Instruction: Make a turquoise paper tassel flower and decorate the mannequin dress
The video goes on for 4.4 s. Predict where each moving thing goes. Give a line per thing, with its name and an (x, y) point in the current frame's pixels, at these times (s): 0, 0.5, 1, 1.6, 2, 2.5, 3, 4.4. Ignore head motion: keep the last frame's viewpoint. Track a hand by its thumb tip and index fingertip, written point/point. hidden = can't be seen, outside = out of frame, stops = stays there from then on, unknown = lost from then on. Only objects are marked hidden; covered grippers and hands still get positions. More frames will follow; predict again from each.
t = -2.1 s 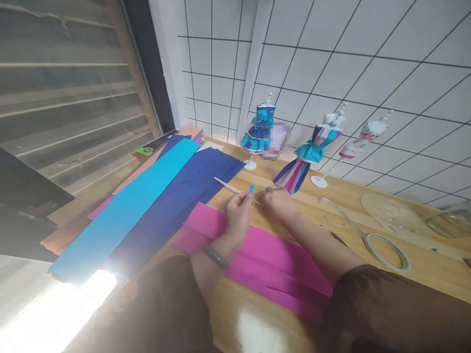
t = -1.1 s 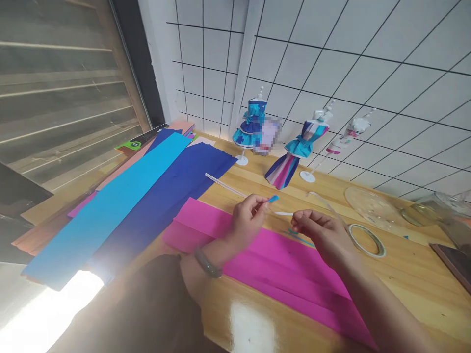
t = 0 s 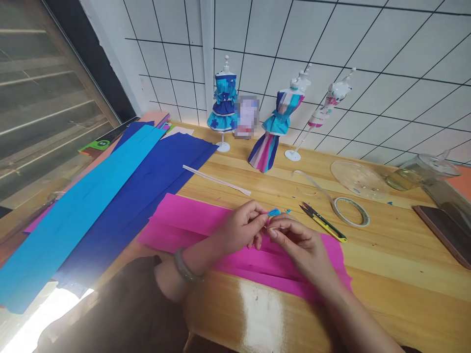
short white paper strip: (268, 228) (270, 243) (271, 239) (272, 240) (267, 232) (270, 235) (278, 241) (285, 239)
left hand: (271, 216)/(267, 219) (266, 216)/(268, 219) (269, 220)/(271, 225) (268, 215)/(268, 218) (268, 224)/(273, 226) (267, 213)/(269, 216) (268, 214)/(266, 219) (271, 221)/(274, 222)
right hand: (271, 233)/(269, 234) (270, 234)/(277, 248) (270, 228)/(279, 244) (270, 230)/(280, 246) (264, 233)/(269, 246) (275, 222)/(274, 233) (268, 229)/(265, 230) (274, 222)/(275, 225)

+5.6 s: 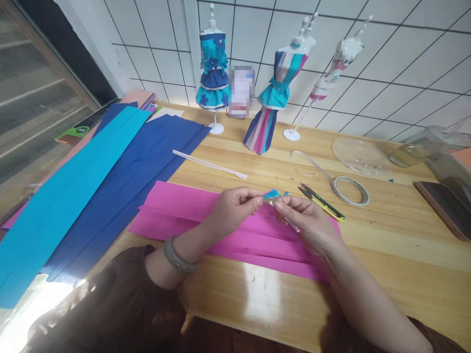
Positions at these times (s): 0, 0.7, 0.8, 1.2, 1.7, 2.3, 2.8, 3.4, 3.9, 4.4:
short white paper strip: (288, 221) (289, 229) (289, 229) (291, 237) (290, 233) (289, 220) (281, 224) (283, 224) stops
left hand: (265, 200)/(268, 201) (270, 207)/(272, 210) (270, 208)/(272, 211) (266, 207)/(268, 212) (266, 209)/(269, 215) (262, 199)/(266, 204) (267, 205)/(272, 209) (267, 206)/(275, 209) (268, 204)/(272, 211) (268, 211)/(274, 204)
right hand: (275, 204)/(276, 212) (275, 205)/(273, 202) (275, 205)/(274, 202) (270, 212)/(264, 203) (272, 208)/(269, 205) (280, 203)/(274, 185) (271, 206)/(279, 180) (271, 206)/(273, 188) (272, 205)/(274, 203) (273, 203)/(274, 209)

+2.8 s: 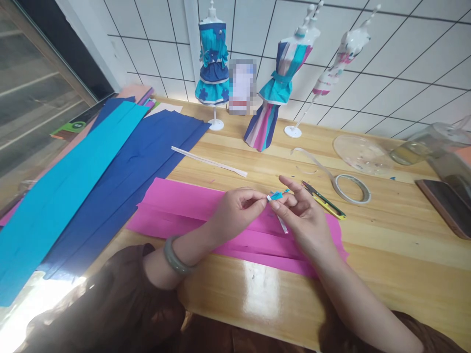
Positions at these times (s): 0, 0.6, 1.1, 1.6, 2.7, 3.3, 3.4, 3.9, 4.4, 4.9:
short white paper strip: (281, 222) (283, 222) (284, 222) (285, 221) (279, 219) (274, 211) (273, 209) (275, 217) stops
left hand: (267, 202)/(272, 207) (268, 204)/(275, 206) (269, 202)/(272, 209) (269, 209)/(274, 201) (258, 204)/(260, 204) (259, 202)/(258, 205) (260, 202)/(259, 204) (260, 204)/(264, 205) (264, 203)/(270, 208) (263, 202)/(268, 203)
right hand: (272, 204)/(279, 177) (271, 203)/(273, 185) (272, 203)/(274, 201) (273, 201)/(274, 207) (268, 205)/(269, 206) (271, 204)/(274, 207) (271, 205)/(275, 207) (267, 205)/(269, 202) stops

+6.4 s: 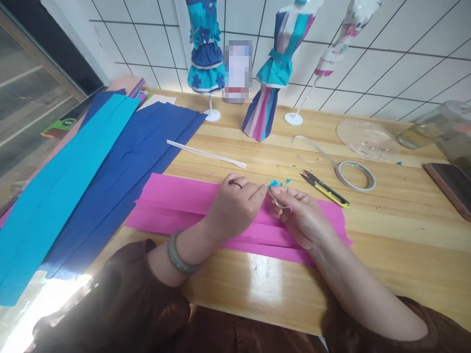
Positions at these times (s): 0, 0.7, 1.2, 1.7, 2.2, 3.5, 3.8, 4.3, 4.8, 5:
small turquoise and pink paper bow: (273, 184) (274, 187) (276, 187) (272, 197) (275, 198) (269, 191) (266, 191) (268, 201) stops
short white paper strip: (278, 203) (283, 212) (284, 212) (271, 194) (275, 190) (282, 212) (282, 212) (286, 219) (283, 218) (281, 218)
left hand: (262, 196)/(265, 191) (268, 191)/(270, 195) (267, 192)/(271, 194) (262, 191)/(273, 179) (267, 194)/(276, 190) (265, 191)/(263, 198) (266, 191)/(265, 200) (269, 200)/(272, 209) stops
right hand: (273, 190)/(278, 201) (273, 193)/(272, 195) (275, 194)/(274, 191) (279, 202)/(272, 196) (282, 203)/(273, 195) (269, 199)/(267, 196) (270, 198)/(267, 195) (275, 205)/(269, 199) (270, 202)/(267, 196) (270, 202)/(268, 199)

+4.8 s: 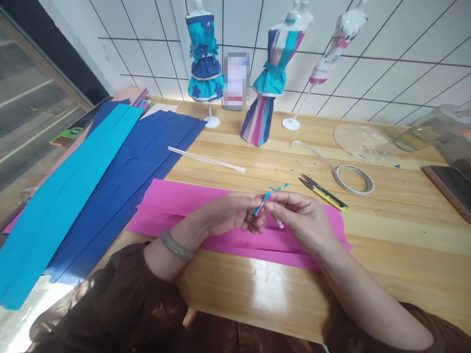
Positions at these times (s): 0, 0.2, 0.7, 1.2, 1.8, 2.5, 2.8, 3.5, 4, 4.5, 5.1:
small turquoise and pink paper bow: (262, 204) (262, 203) (269, 193) (268, 192) (269, 193) (268, 192) (267, 190) (265, 188) (260, 180) (270, 191) (271, 189)
short white paper strip: (279, 222) (278, 222) (278, 215) (277, 215) (279, 217) (277, 214) (270, 211) (259, 201) (256, 195) (261, 199) (269, 198)
left hand: (265, 201)/(266, 213) (264, 201)/(266, 214) (267, 202)/(267, 202) (264, 199)/(267, 202) (265, 200)/(266, 201) (264, 195)/(265, 200) (262, 193)/(266, 196) (259, 190)/(262, 196) (257, 184)/(259, 191) (265, 195)/(267, 201) (268, 198)/(270, 197)
right hand: (266, 206)/(263, 200) (266, 206)/(265, 203) (269, 199)/(270, 199) (267, 200)/(267, 199) (266, 201)/(266, 200) (267, 199)/(269, 188) (269, 198)/(272, 183) (269, 199)/(274, 181) (271, 195)/(272, 187) (269, 198)/(270, 197) (270, 198)/(269, 197)

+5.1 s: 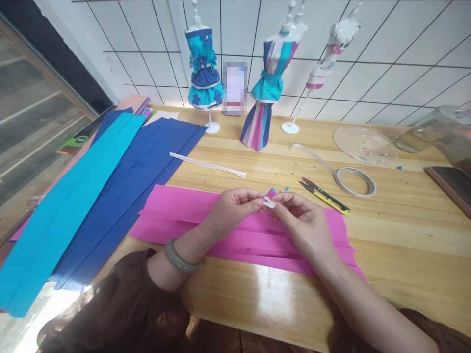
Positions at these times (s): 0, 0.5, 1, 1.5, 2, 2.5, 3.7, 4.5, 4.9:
small turquoise and pink paper bow: (271, 194) (272, 196) (268, 195) (269, 196) (268, 197) (268, 197) (264, 197) (263, 199) (266, 206)
short white paper strip: (269, 203) (260, 195) (253, 192) (253, 190) (254, 191) (254, 191) (253, 191) (251, 185) (254, 190)
left hand: (268, 203)/(270, 201) (268, 205)/(271, 206) (263, 197)/(265, 207) (264, 200)/(266, 205) (263, 200)/(265, 206) (263, 200)/(264, 208) (262, 198)/(264, 207) (264, 200)/(263, 205) (265, 204)/(269, 206)
right hand: (270, 202)/(269, 201) (270, 203)/(271, 203) (268, 203)/(267, 201) (267, 204)/(266, 205) (267, 204)/(263, 204) (265, 206)/(263, 207) (265, 206)/(262, 209) (266, 206)/(262, 207) (266, 207)/(264, 214)

